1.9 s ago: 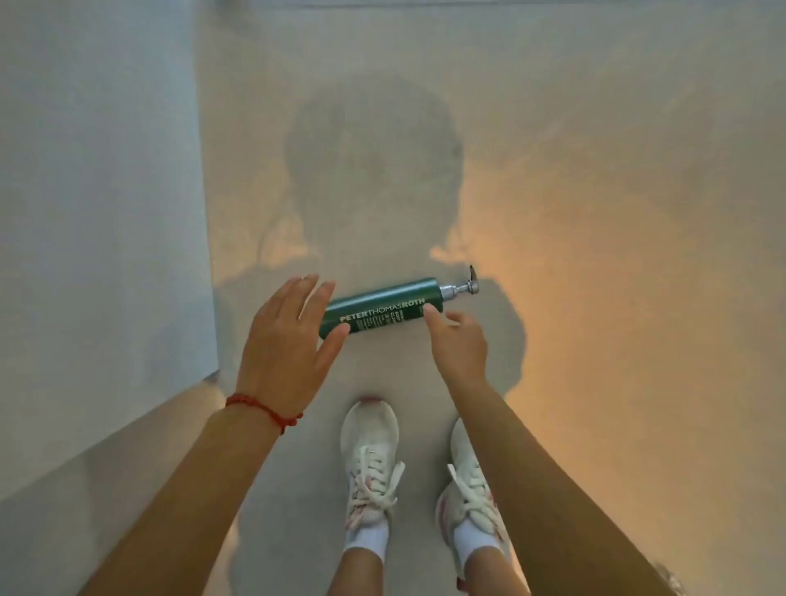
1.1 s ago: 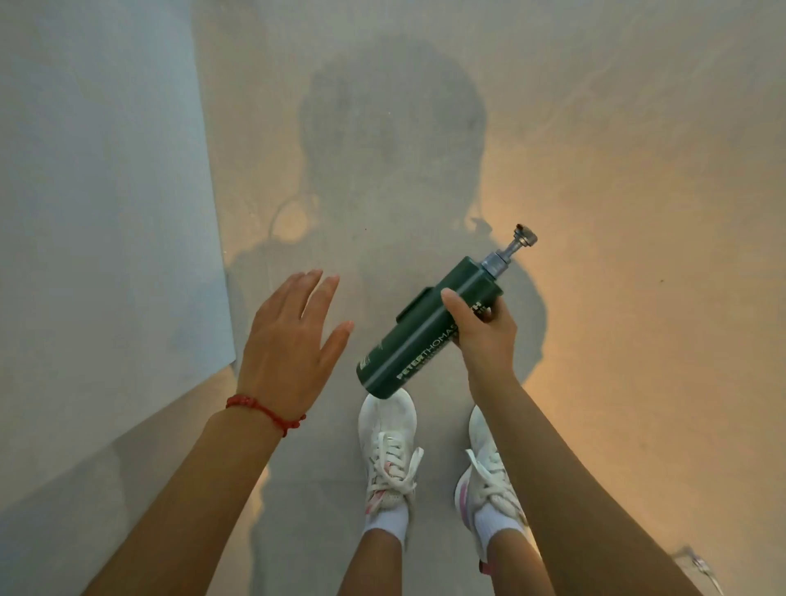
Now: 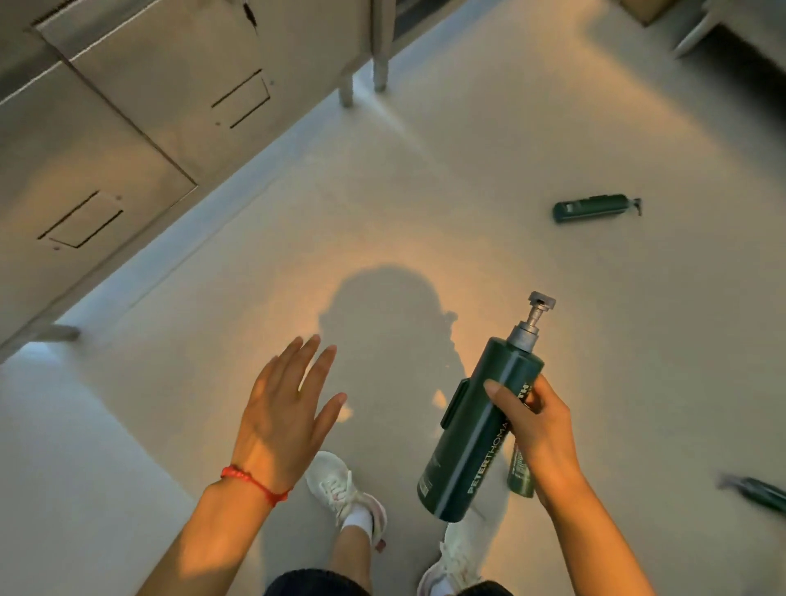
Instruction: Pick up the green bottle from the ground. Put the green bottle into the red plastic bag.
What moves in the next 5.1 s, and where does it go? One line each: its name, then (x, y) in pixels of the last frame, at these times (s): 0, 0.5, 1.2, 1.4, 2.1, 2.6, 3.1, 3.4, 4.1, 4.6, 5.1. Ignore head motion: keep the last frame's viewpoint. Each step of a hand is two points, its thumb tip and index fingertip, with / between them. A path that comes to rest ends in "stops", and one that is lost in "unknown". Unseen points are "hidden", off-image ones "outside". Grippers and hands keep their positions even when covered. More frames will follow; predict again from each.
green pump bottle: (481, 428) outside (754, 495) (696, 483) (631, 469) (704, 476) outside hidden hidden hidden hidden
green pump bottle: (523, 467) (523, 467) (523, 467) (523, 467) (528, 453) (565, 460) (742, 475) outside hidden hidden hidden
left hand: (345, 377)/(325, 361) (617, 463)/(558, 427) (590, 414)/(583, 388) (567, 417)/(557, 392) (545, 427)/(530, 420) (582, 426)/(573, 415) (747, 405)/(741, 389) outside unknown
right hand: (486, 382)/(496, 366) (743, 511)/(764, 500) (711, 465)/(728, 460) (662, 459)/(675, 453) (612, 453)/(620, 448) (664, 449)/(670, 439) outside outside unknown

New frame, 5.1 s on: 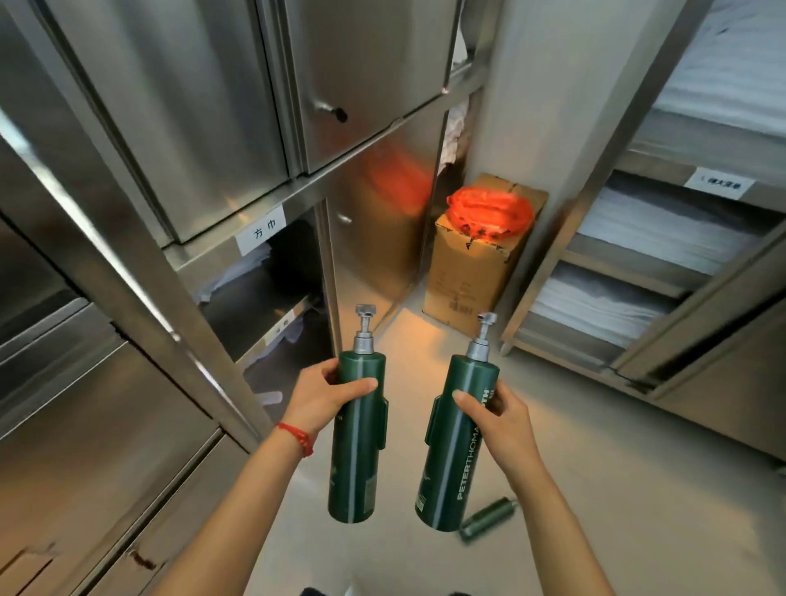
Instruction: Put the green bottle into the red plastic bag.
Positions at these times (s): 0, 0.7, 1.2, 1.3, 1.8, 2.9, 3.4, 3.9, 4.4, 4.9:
green pump bottle: (457, 441) (504, 270) (512, 196) (512, 186) (525, 164) (515, 189) (512, 192) stops
green pump bottle: (357, 436) (438, 254) (464, 178) (468, 167) (488, 155) (492, 180) (491, 186) stops
left hand: (377, 381)/(367, 365) (452, 225)/(449, 210) (478, 159)/(477, 143) (481, 151)/(481, 135) (500, 143)/(497, 128) (498, 175)/(493, 165) (498, 181)/(492, 172) (501, 182)/(494, 173) (499, 183)/(490, 173) (493, 177)/(487, 168)
right hand: (453, 393)/(463, 379) (505, 232)/(514, 226) (513, 169)/(523, 164) (512, 160)/(522, 154) (521, 146)/(533, 142) (505, 181)/(520, 179) (501, 185)/(516, 182) (502, 184)/(516, 181) (503, 183)/(520, 178) (509, 182)/(522, 182)

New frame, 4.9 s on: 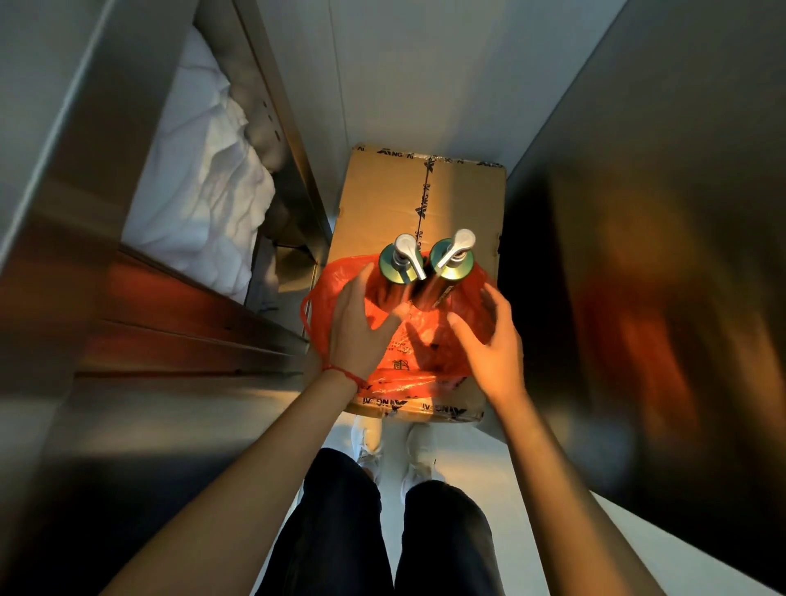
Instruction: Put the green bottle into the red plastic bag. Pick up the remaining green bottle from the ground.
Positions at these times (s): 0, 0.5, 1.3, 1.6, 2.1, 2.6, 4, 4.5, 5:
left hand: (401, 306)/(374, 264) (423, 458)/(406, 409) outside outside outside outside outside outside outside
right hand: (449, 315)/(480, 282) (496, 456)/(517, 412) outside outside outside outside outside outside outside

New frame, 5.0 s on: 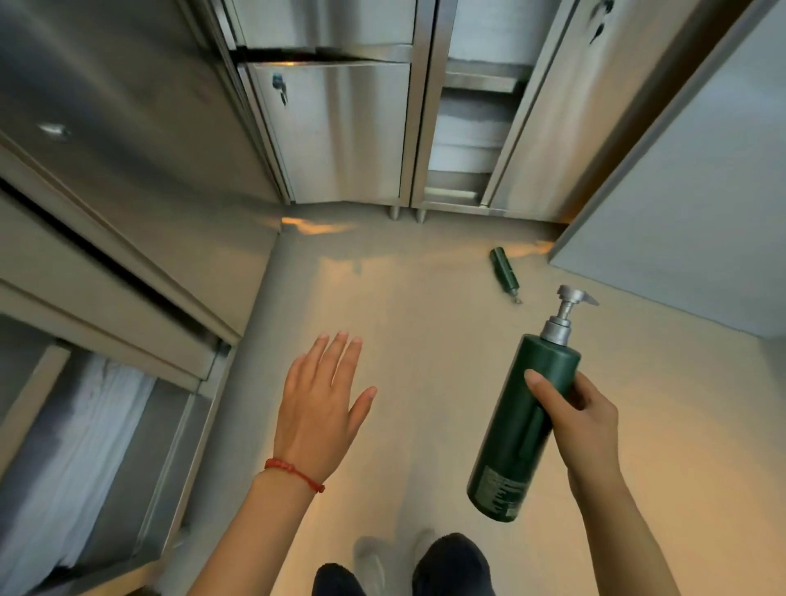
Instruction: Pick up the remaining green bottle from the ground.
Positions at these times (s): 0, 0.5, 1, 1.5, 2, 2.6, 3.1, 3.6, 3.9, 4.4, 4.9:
green pump bottle: (523, 426) (578, 239) (536, 113) (551, 75) (631, 72) (620, 164) (555, 255) (507, 289) (499, 294) (508, 290) (553, 260)
green pump bottle: (504, 270) (504, 270) (504, 270) (504, 270) (504, 270) (504, 270) (504, 270) (504, 270) (503, 270) (502, 266) (546, 236)
left hand: (372, 382)/(354, 345) (438, 219)/(420, 193) (434, 85)/(425, 74) (487, 55)/(497, 21) (595, 40)/(603, 29) (624, 131)/(633, 136) (560, 234)/(569, 235) (517, 278)/(524, 277) (499, 286)/(510, 288) (519, 279)/(520, 277) (569, 248)/(569, 248)
right hand: (524, 377)/(535, 367) (579, 197)/(590, 189) (546, 77)/(556, 73) (567, 48)/(575, 45) (655, 53)/(668, 48) (650, 162)/(653, 173) (569, 259)/(572, 267) (519, 291)/(519, 301) (506, 297)/(510, 305) (519, 294)/(521, 302) (570, 265)/(572, 272)

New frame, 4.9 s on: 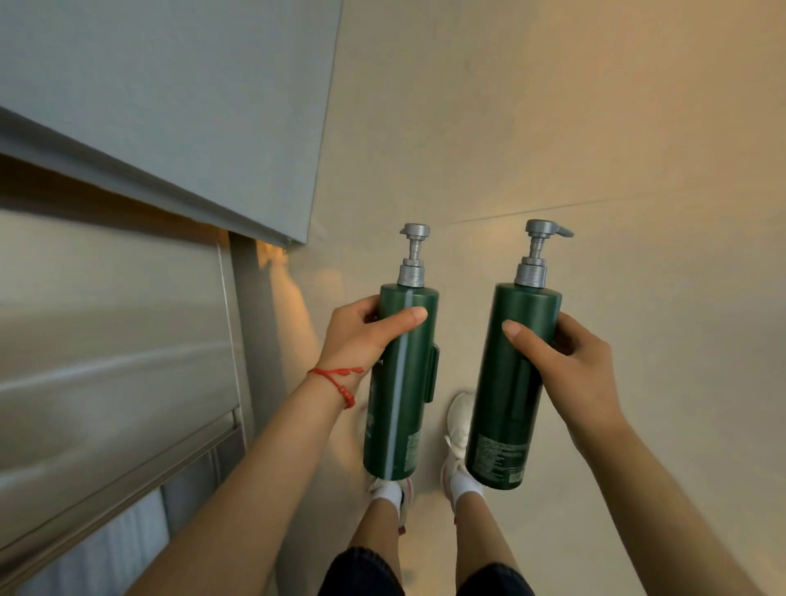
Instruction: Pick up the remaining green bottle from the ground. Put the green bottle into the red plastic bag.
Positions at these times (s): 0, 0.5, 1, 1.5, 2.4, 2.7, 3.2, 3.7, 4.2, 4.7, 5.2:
green pump bottle: (512, 385) outside hidden hidden hidden hidden hidden hidden hidden hidden hidden
green pump bottle: (400, 381) (537, 535) hidden hidden hidden hidden hidden hidden hidden hidden hidden
left hand: (423, 313)/(416, 309) (664, 232)/(631, 225) unknown

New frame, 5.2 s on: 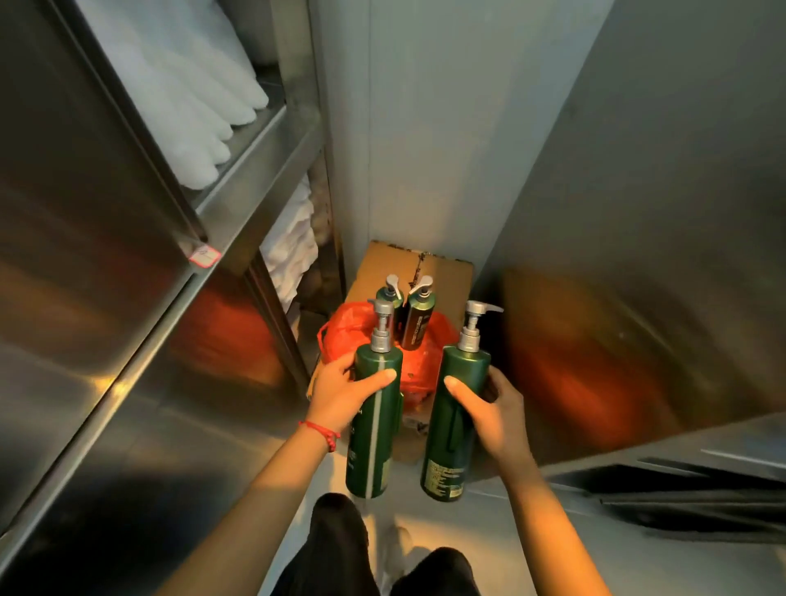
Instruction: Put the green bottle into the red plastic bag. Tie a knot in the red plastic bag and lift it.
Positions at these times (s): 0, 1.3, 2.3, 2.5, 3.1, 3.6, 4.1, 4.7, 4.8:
green pump bottle: (454, 423) (435, 338) (426, 347) (423, 343) (418, 341) (420, 348) stops
green pump bottle: (373, 420) (388, 336) (391, 344) stops
left hand: (391, 373)/(385, 354) (396, 341)/(386, 314) (399, 350)/(387, 321) (397, 349)/(385, 320) (392, 345)/(378, 315) (340, 339)/(332, 329) (323, 338)/(316, 339) (330, 324)/(328, 320) (333, 316)/(331, 312)
right hand: (445, 382)/(460, 361) (414, 342)/(437, 320) (409, 354)/(428, 327) (408, 351)/(424, 323) (406, 346)/(426, 319) (448, 357)/(462, 349) (460, 356)/(467, 359) (457, 343)/(458, 344) (460, 337)/(461, 337)

